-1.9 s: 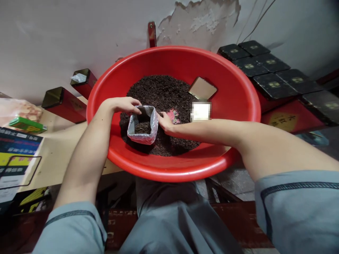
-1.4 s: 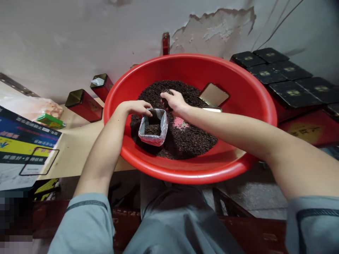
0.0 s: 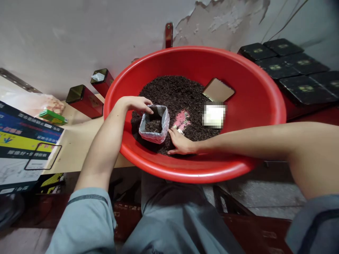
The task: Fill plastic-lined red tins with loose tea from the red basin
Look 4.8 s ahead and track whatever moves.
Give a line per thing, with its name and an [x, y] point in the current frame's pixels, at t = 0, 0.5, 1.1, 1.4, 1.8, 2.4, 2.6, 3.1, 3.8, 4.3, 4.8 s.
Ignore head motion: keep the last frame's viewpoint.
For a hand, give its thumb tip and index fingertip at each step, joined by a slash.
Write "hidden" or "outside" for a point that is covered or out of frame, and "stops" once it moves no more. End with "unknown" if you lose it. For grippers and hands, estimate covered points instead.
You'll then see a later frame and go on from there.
right hand: [168, 154]/[165, 129] [166, 156]/[164, 148] [160, 158]/[162, 158] [170, 155]/[173, 155] [160, 106]/[168, 105] [140, 95]/[145, 105] [159, 98]/[157, 101] [174, 141]/[185, 131] [175, 162]/[169, 154] [174, 127]/[171, 119] [154, 116]/[147, 112]

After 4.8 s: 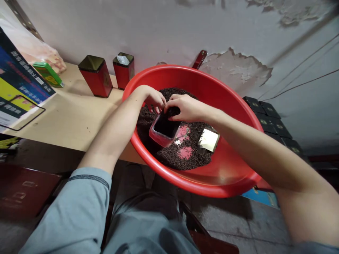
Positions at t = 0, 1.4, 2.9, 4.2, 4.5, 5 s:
left hand: [165, 114]/[170, 113] [167, 113]/[165, 112] [162, 129]/[166, 125] [178, 98]/[180, 100] [171, 97]/[174, 98] [161, 100]/[164, 101]
right hand: [170, 118]/[165, 113] [182, 113]/[189, 100] [191, 123]/[186, 115] [177, 126]/[181, 114] [182, 124]/[181, 115] [185, 112]/[181, 104]

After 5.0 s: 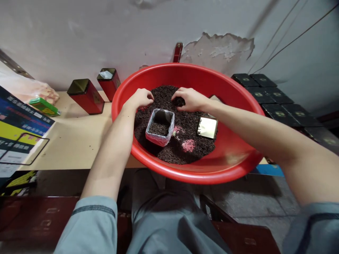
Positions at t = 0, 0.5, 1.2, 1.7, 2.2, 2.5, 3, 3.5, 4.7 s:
left hand: [149, 103]/[154, 103] [149, 107]/[153, 106] [150, 109]/[153, 107] [151, 110]/[154, 107] stops
right hand: [176, 108]/[170, 101] [160, 128]/[149, 118] [162, 121]/[156, 125] [162, 126]/[155, 130] [181, 114]/[182, 101] [177, 121]/[179, 113] [175, 113]/[175, 111] [153, 130]/[150, 127] [174, 117]/[181, 107]

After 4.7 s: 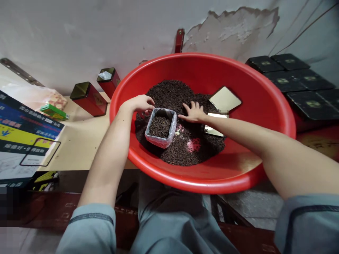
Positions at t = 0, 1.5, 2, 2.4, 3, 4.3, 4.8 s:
right hand: [178, 114]/[185, 102] [158, 128]/[151, 123] [162, 139]/[156, 134] [163, 120]/[148, 115] [173, 132]/[175, 121] [156, 130]/[152, 126] [156, 113]/[152, 109]

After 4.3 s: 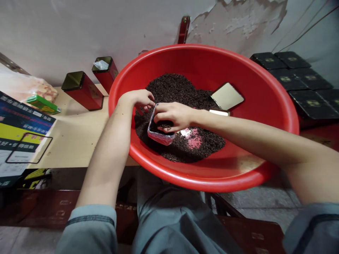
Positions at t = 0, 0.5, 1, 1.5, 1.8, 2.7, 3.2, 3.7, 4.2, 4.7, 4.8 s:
right hand: [159, 127]/[154, 123] [160, 108]/[155, 104] [166, 142]/[154, 121] [163, 145]/[149, 125] [168, 140]/[154, 120] [171, 130]/[157, 111] [174, 96]/[177, 89] [176, 90]/[177, 90] [157, 131]/[156, 126] [172, 139]/[155, 122] [170, 142]/[155, 121]

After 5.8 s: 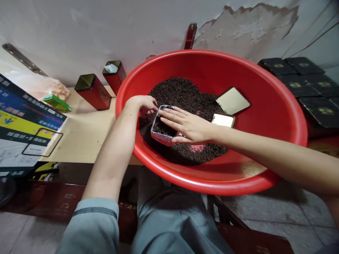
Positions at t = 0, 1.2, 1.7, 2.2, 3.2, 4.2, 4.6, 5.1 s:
plastic-lined red tea tin: [166, 126] [166, 126] [166, 126] [166, 126] [166, 126] [183, 120] stops
left hand: [157, 113]/[158, 111] [156, 112]/[157, 112] [156, 114]/[156, 112] [157, 113]/[157, 111] [157, 113]/[158, 111] [160, 111]/[161, 107] [190, 112]/[189, 94] [184, 130]/[181, 101]
right hand: [170, 142]/[157, 119] [184, 109]/[186, 110] [164, 120]/[161, 117] [179, 108]/[175, 102] [171, 122]/[163, 121] [187, 130]/[182, 105] [188, 133]/[183, 103] [185, 131]/[182, 104]

